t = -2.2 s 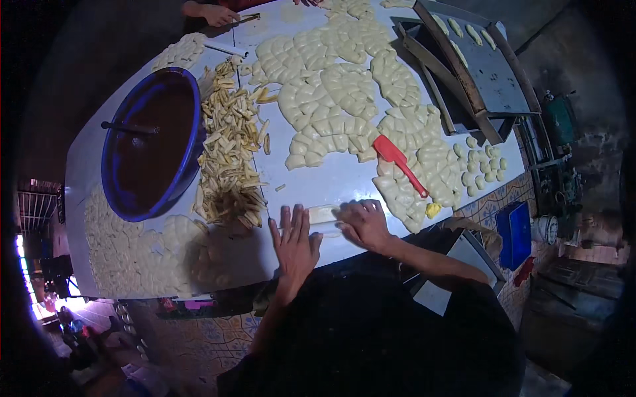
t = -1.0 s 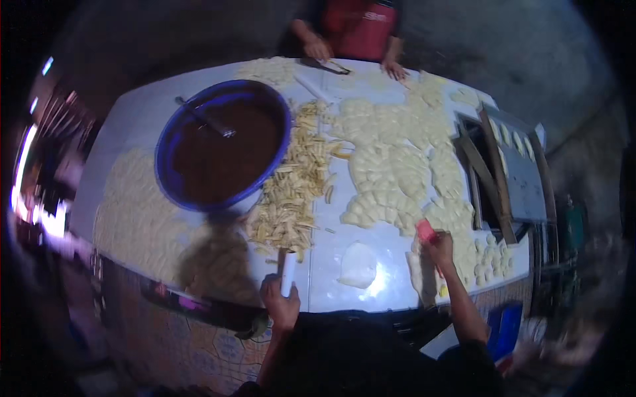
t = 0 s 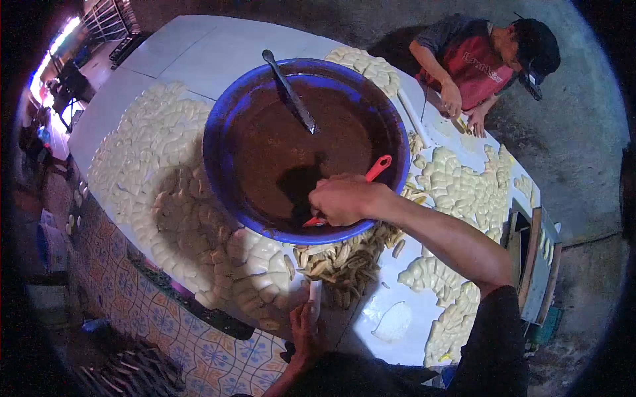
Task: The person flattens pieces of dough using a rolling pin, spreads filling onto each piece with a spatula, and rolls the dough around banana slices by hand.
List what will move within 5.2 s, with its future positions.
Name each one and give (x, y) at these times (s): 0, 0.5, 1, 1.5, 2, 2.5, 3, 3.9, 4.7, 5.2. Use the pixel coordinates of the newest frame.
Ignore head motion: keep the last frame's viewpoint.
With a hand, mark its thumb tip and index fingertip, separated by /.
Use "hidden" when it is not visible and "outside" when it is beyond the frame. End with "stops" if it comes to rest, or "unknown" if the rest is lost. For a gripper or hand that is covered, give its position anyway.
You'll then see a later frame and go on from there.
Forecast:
white rolling pin: (314, 303) (304, 299) (296, 282) (295, 283) (312, 292) (307, 303) stops
red spatula: (348, 194) (429, 262) (401, 338) (435, 334) (455, 316) stops
dough piece: (394, 322) (394, 322) (394, 322) (394, 322) (394, 322) (395, 322) (389, 319) (395, 318) (412, 304) (379, 351)
banana slice: (399, 248) (399, 248) (399, 248) (399, 248) (402, 247) (398, 313) (386, 323) hidden hidden hidden
left hand: (319, 319)/(311, 299) (318, 310)/(305, 292) (305, 301)/(299, 284) (304, 300)/(296, 284) (321, 303)/(322, 289) (383, 312)/(391, 305) (378, 316)/(381, 314) (381, 326)/(396, 311) (395, 296)/(403, 272) (358, 350)/(373, 339)
right hand: (321, 216)/(328, 209) (414, 256)/(404, 259) (387, 342)/(391, 328) (432, 332)/(429, 321) (400, 244)/(402, 240) (401, 313)/(400, 307) (385, 325)/(387, 319) (391, 328)/(397, 318) (417, 304)/(430, 292) (385, 351)/(383, 337)

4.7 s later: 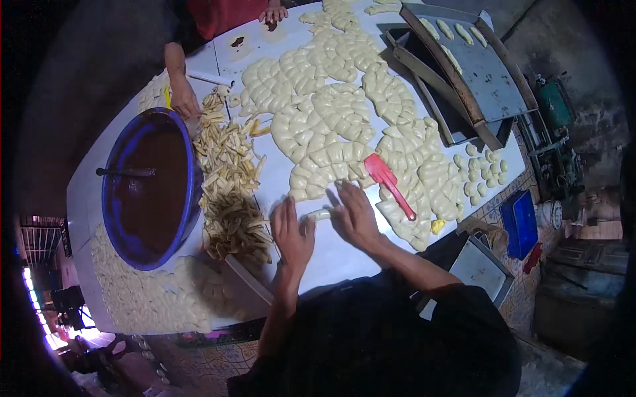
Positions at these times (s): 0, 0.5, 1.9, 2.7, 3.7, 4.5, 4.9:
white rolling pin: (248, 279) (248, 279) (248, 279) (246, 281) (313, 216) (226, 236) (242, 264)
red spatula: (389, 183) (389, 183) (389, 183) (389, 183) (389, 183) (385, 169) (177, 202)
dough piece: (320, 214) (338, 276) hidden (332, 273) stops
left hand: (310, 216)/(289, 194) (327, 285)/(329, 268) (333, 252)/(315, 227) (269, 296)/(247, 291) (287, 191)/(267, 172) (236, 240)/(208, 227) (255, 266)/(227, 260)
right hand: (335, 206)/(335, 185) (355, 268)/(335, 259) (335, 257)/(321, 238) (342, 246)/(335, 226) (320, 199)/(311, 185) (373, 171)/(385, 168) (184, 199)/(182, 196)

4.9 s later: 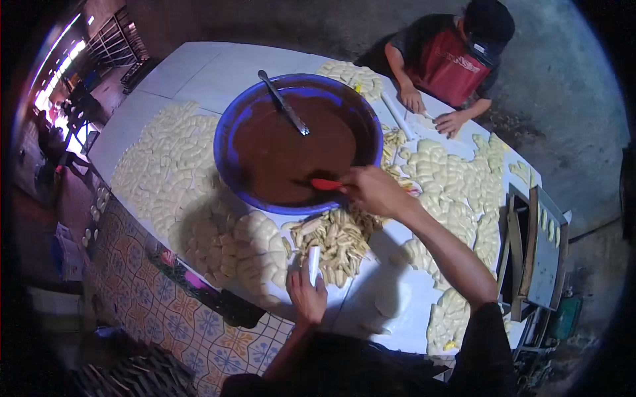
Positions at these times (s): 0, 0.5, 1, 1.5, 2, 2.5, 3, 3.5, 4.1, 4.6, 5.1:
white rolling pin: (314, 266) (304, 264) (303, 261) (309, 282) (304, 267) (310, 282) stops
red spatula: (348, 187) (329, 175) (421, 290) (404, 321) (434, 263) (434, 270) stops
banana slice: hidden hidden hidden hidden hidden (366, 259) (390, 286) (383, 289) (383, 296) hidden hidden
left hand: (319, 275)/(306, 253) (315, 271)/(300, 257) (313, 276)/(302, 254) (311, 264)/(298, 246) (311, 277)/(300, 258) (312, 281)/(307, 265) (380, 287)/(389, 280) (374, 285)/(380, 282) (373, 297)/(375, 293) (373, 288)/(377, 288) (373, 291)/(376, 286)
right hand: (346, 188)/(341, 181) (320, 187)/(316, 186) (412, 293)/(400, 286) (394, 325)/(396, 310) (415, 258)/(417, 246) (367, 266)/(370, 250) (397, 293)/(400, 286) (393, 293)/(392, 286) (394, 307)/(391, 300) (398, 298)/(397, 293) (397, 296)/(401, 288)

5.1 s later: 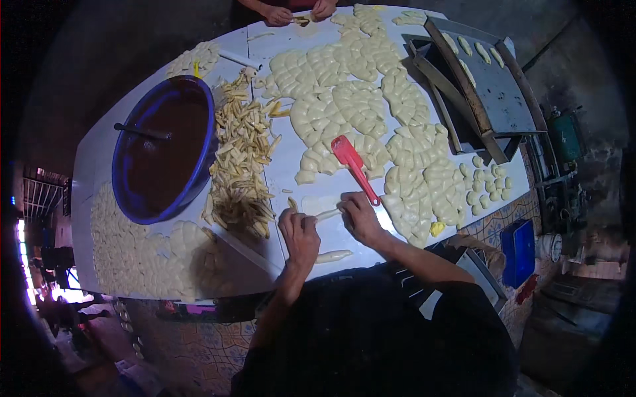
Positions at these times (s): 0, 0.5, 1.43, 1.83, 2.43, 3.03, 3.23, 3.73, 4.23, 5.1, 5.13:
white rolling pin: (248, 253) (248, 253) (248, 253) (248, 253) (248, 253) (248, 253) (248, 253) (248, 253) (248, 253) (325, 246) (328, 244)
dough piece: (333, 256) (333, 256) (327, 257) (320, 238) (471, 102) (487, 111) stops
dough piece: (325, 211) (315, 197) (327, 250) (322, 234) (474, 101) (490, 110) stops
dough piece: hidden hidden hidden hidden hidden (474, 165) (442, 173) (324, 226) (331, 238) (331, 223) (331, 223)
left hand: (315, 221)/(312, 216) (298, 175)/(272, 164) (311, 263)/(303, 242) (286, 236)/(295, 224) (322, 214)/(318, 203) (304, 221)/(303, 213) (314, 232)/(314, 223) (313, 228)/(297, 214) (348, 247)/(324, 214) (303, 258)/(298, 241) (316, 252)/(317, 237)
right hand: (344, 211)/(341, 202) (322, 186)/(331, 163) (355, 260)/(345, 236) (326, 239)/(317, 230) (479, 100)/(480, 92) (474, 163)/(479, 158) (435, 177)/(440, 165) (339, 228)/(338, 210) (342, 245)/(335, 218) (354, 238)/(348, 219) (353, 238)/(346, 219)

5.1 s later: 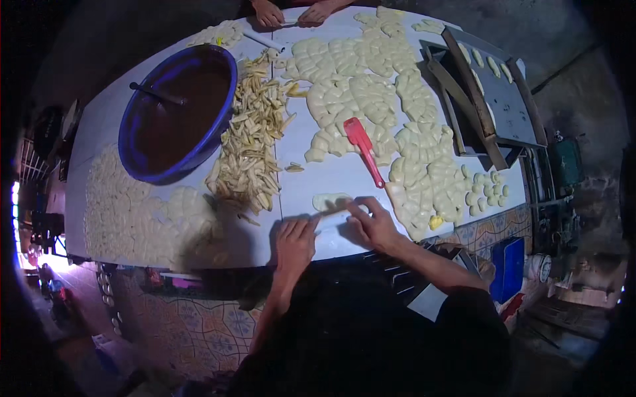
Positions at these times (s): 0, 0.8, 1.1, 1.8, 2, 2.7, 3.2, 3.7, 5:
white rolling pin: (329, 220) (331, 182) (328, 172) (251, 207) (244, 218) (254, 229) (248, 227) stops
red spatula: (364, 149) (364, 149) (360, 142) (305, 111) (208, 120) (206, 120) (349, 190) (373, 223) (361, 146)
short banana slice: (294, 169) (294, 169) (294, 169) (294, 169) (294, 169) (294, 169) (294, 169) (294, 169) (326, 199)
left hand: (314, 232)/(317, 216) (314, 155)/(299, 135) (322, 133)/(307, 108) (267, 218)/(244, 203) (262, 223)/(239, 215) (268, 233)/(250, 228) (257, 229)/(237, 222) (252, 226)/(233, 220) (308, 202)/(309, 190)
right hand: (352, 220)/(348, 200) (336, 172)/(335, 158) (350, 151)/(357, 133) (308, 113)/(305, 111) (215, 128)/(209, 127) (209, 120)/(209, 126) (346, 200)/(328, 193) (368, 228)/(362, 212) (343, 193)/(338, 186)

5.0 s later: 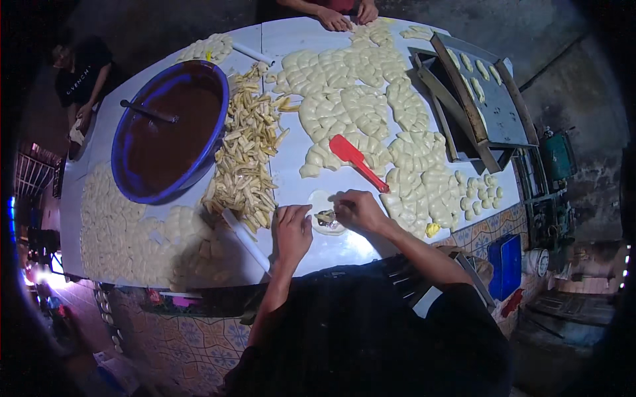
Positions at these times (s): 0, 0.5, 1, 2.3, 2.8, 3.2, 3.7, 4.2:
dough piece: (326, 213) (325, 214) (324, 212) (323, 196) (315, 190) (332, 249) stops
left hand: (307, 216)/(308, 204) (317, 221)/(316, 214) (313, 215)/(312, 214) (325, 208)/(310, 185) (306, 194)/(299, 170) (320, 261)/(319, 239) (301, 249)/(297, 233) (305, 248)/(297, 235)
right hand: (341, 206)/(337, 199) (339, 219)/(332, 213) (339, 207)/(335, 203) (329, 210)/(334, 185) (327, 192)/(322, 181) (373, 253)/(369, 228) (407, 248)/(411, 237) (331, 207)/(330, 181)

